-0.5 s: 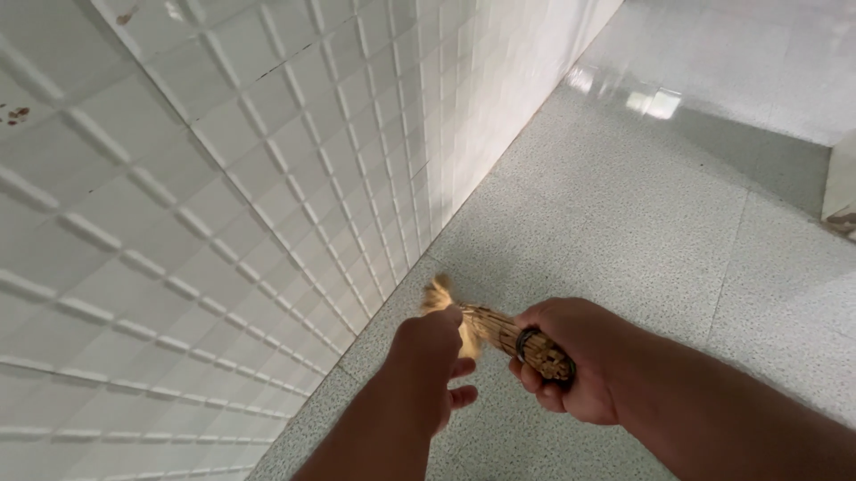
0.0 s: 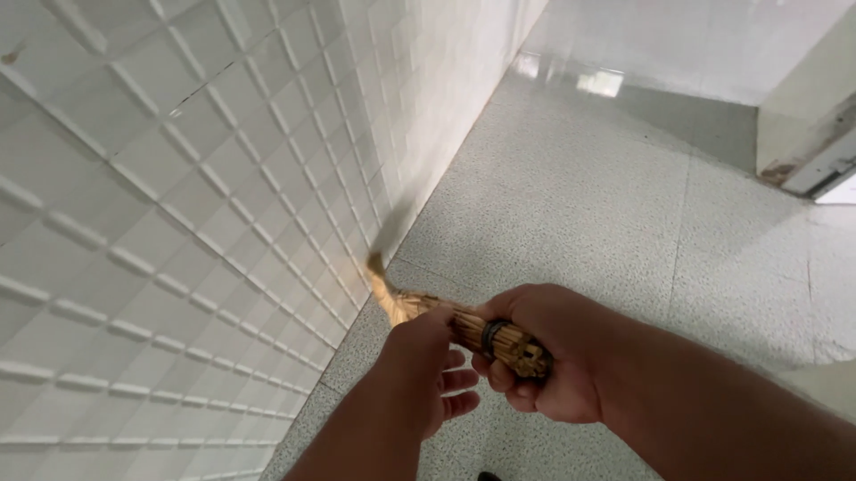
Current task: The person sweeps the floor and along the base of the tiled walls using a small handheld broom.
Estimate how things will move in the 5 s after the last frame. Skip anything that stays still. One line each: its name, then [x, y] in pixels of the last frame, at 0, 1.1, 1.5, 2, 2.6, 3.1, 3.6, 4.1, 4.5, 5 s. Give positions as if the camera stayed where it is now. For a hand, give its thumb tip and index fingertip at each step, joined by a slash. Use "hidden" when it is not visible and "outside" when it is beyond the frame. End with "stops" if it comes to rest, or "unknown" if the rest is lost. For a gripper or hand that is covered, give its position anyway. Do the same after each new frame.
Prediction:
small straw broom: [457, 325] [483, 322] [486, 323] [509, 301] [501, 324] [596, 345] [643, 399] [762, 443] outside outside
left hand: [447, 309]/[453, 333] [465, 303]/[477, 322] [450, 302]/[452, 317] [425, 285]/[435, 317] [442, 291]/[449, 318] [537, 309]/[529, 343] [598, 338]/[584, 368] [672, 390]/[638, 414] outside outside
right hand: [491, 309]/[479, 338] [516, 312]/[501, 336] [517, 325]/[504, 351] [548, 300]/[535, 326] [539, 343]/[520, 363] [655, 357]/[621, 381] [691, 443]/[658, 462] outside outside outside

